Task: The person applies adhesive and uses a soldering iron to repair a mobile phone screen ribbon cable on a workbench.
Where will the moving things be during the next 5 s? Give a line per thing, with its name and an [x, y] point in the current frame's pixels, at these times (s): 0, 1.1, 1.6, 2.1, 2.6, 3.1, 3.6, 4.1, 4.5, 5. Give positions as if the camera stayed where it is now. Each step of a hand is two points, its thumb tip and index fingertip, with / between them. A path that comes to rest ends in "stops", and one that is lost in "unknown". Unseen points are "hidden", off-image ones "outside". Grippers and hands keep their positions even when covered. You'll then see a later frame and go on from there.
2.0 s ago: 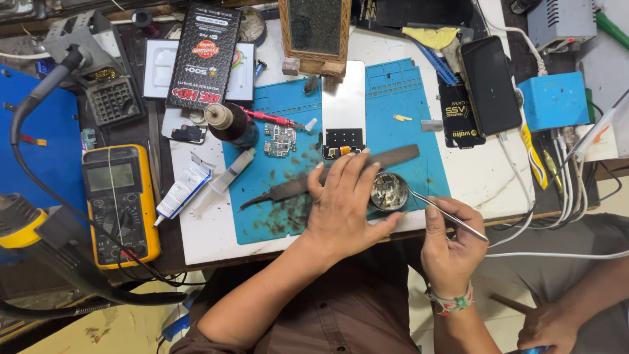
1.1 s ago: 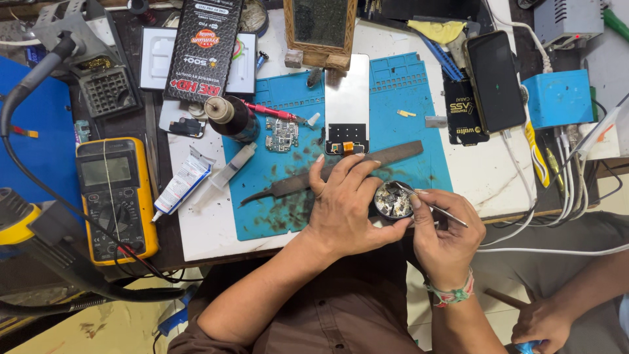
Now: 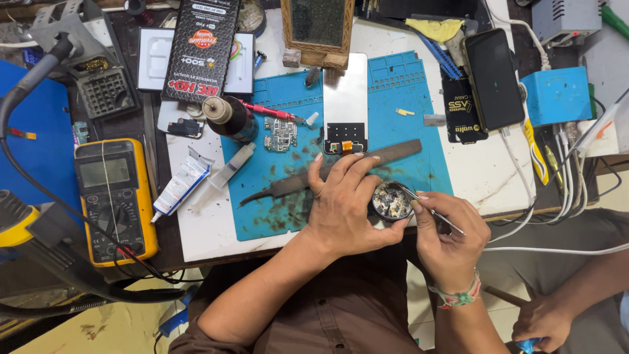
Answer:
round metal tin of flux paste: [392, 202] [389, 202] [389, 202] [389, 205] [391, 210] [392, 209] [394, 202] [412, 104] [396, 106] [396, 106]
curved metal tweezers: [431, 210] [434, 212] [429, 213] [428, 215] [431, 217] [433, 216] [445, 218] [457, 217] [401, 232] [382, 228]
left hand: [402, 223]/[377, 184] [398, 224]/[376, 184] [398, 224]/[377, 185] [398, 228]/[378, 189] [396, 233]/[381, 192] [396, 234]/[382, 190] [398, 228]/[384, 180] [419, 130]/[401, 77] [337, 211]/[335, 191] [357, 233]/[348, 201]
right hand: [416, 202]/[424, 198] [420, 206]/[426, 201] [413, 204]/[419, 201] [414, 205]/[420, 203] [415, 210]/[421, 208] [423, 212]/[430, 210] [432, 214]/[439, 208] [446, 212]/[451, 201] [392, 225]/[398, 216] [375, 222]/[379, 218]

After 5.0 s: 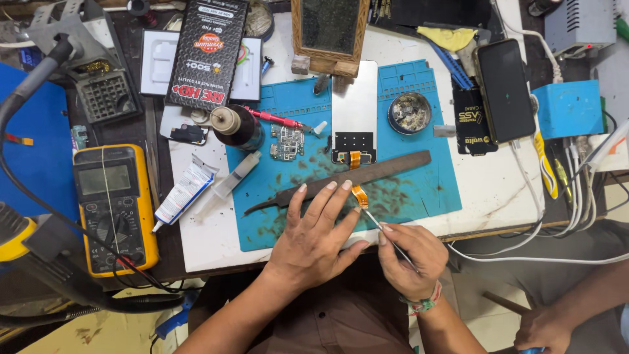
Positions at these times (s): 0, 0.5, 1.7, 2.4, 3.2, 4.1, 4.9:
curved metal tweezers: [390, 239] [387, 237] [401, 237] [394, 241] [399, 240] [389, 243] [419, 235]
right hand: [383, 232]/[388, 228] [381, 234]/[386, 228] [388, 233]/[390, 222] [380, 232]/[383, 224] [386, 231]/[389, 222] [380, 238]/[384, 226] [412, 229]/[418, 221]

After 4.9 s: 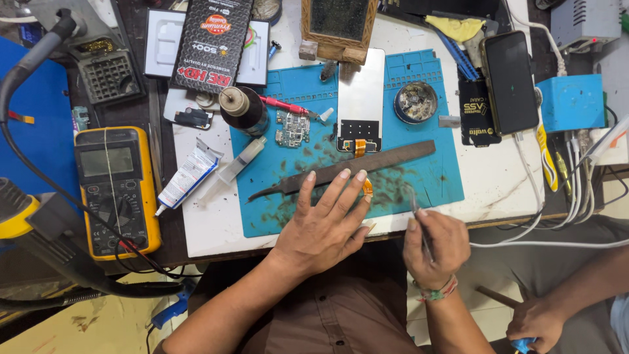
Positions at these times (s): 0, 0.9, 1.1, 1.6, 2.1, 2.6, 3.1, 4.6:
curved metal tweezers: [421, 226] [429, 197] [430, 196] [444, 181] [453, 173] stops
soldering iron with grey handle: [47, 43] [47, 43] [47, 43] [47, 43] [47, 43] [47, 43] [60, 38] [331, 252]
left hand: [367, 227]/[363, 197] [369, 230]/[373, 202] [371, 231]/[372, 192] [357, 233]/[347, 187] [329, 249]/[311, 220] [24, 170]/outside outside outside
right hand: [415, 218]/[421, 210] [426, 194]/[435, 185] [425, 194]/[434, 186] [421, 194]/[443, 174] [359, 244]/[370, 228] [389, 266]/[369, 208] [350, 332]/[341, 302] [295, 327]/[302, 318]

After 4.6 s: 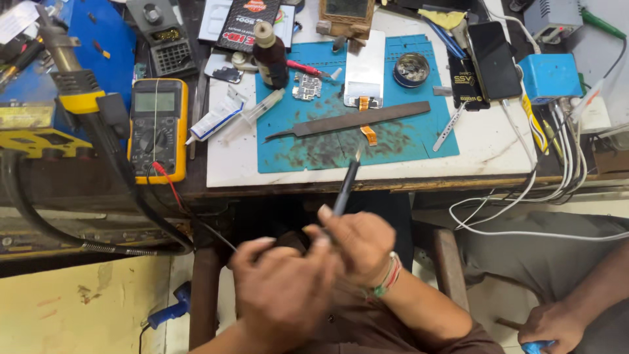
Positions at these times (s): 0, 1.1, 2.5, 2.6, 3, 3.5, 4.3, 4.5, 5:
soldering iron with grey handle: [345, 192] [423, 207] [413, 205] [412, 205] stops
left hand: [329, 261]/[321, 242] [365, 127]/[367, 128] [371, 135]/[369, 131] stops
right hand: [312, 229]/[320, 209] [411, 182]/[422, 175] [398, 180]/[408, 174] stops

